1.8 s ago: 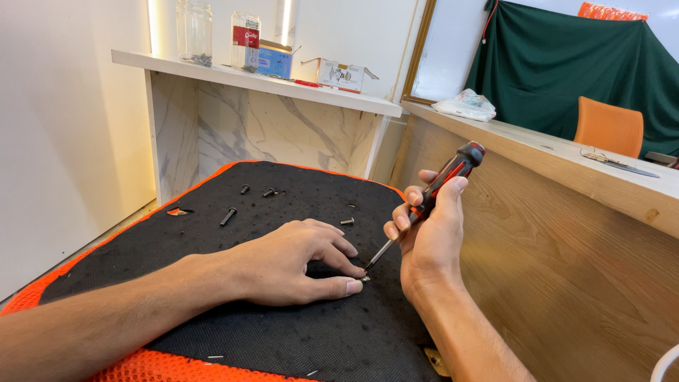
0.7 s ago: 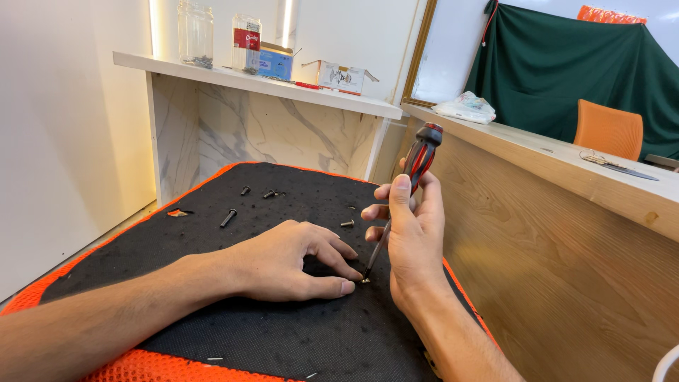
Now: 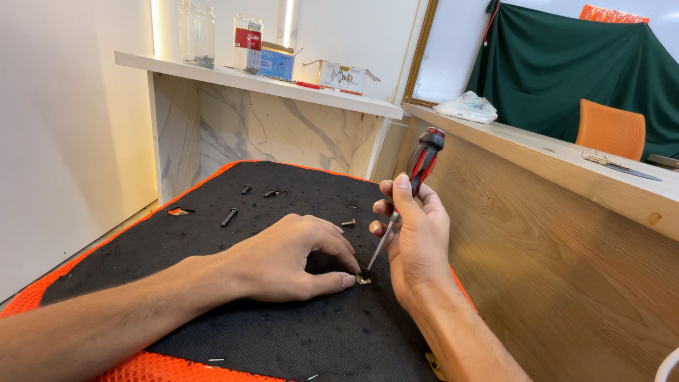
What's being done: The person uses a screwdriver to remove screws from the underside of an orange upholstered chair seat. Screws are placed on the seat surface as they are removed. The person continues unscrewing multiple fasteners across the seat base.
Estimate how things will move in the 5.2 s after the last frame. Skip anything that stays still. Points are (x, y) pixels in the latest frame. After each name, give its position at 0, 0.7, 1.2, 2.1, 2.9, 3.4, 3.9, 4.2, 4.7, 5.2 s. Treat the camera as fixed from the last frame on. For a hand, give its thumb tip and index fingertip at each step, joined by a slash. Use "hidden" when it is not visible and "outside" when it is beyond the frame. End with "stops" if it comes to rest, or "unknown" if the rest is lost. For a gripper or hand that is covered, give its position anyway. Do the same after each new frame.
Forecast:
red and black screwdriver: (407, 193) (399, 190) (396, 188) (396, 186) (399, 193) (409, 192) (416, 193) (412, 190) stops
left hand: (348, 284)/(353, 274) (346, 278)/(352, 258) (345, 279)/(348, 258) (345, 281)/(347, 255) (348, 286)/(352, 261) (351, 287)/(356, 259) stops
right hand: (411, 179)/(398, 183) (415, 169)/(384, 175) (408, 170)/(388, 177) (400, 167)/(382, 174) (413, 174)/(391, 177) (414, 175)/(392, 178) (437, 171)/(397, 175) (423, 175)/(404, 176) (425, 176)/(399, 176) (427, 175)/(397, 174)

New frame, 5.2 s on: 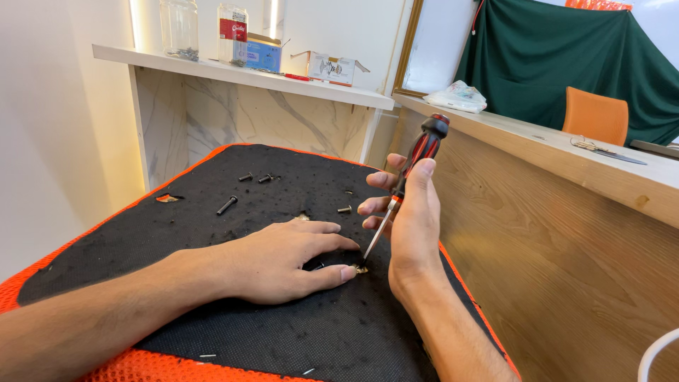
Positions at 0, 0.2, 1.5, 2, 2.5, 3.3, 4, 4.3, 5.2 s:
red and black screwdriver: (407, 178) (400, 174) (404, 179) (388, 168) (368, 167) (402, 179) (399, 176) (403, 179) (387, 174)
left hand: (348, 277)/(356, 250) (350, 277)/(355, 249) (348, 277)/(353, 250) (349, 275)/(355, 249) (347, 256)/(350, 242) (347, 273)/(361, 255) (341, 274)/(355, 257) (334, 281)/(355, 262) (334, 282)/(352, 263)
right hand: (423, 163)/(393, 163) (401, 159)/(393, 167) (423, 164)/(391, 167) (391, 159)/(370, 166) (363, 160)/(364, 163) (408, 165)/(386, 163) (420, 160)/(381, 161) (426, 161)/(388, 158) (412, 157)/(378, 158)

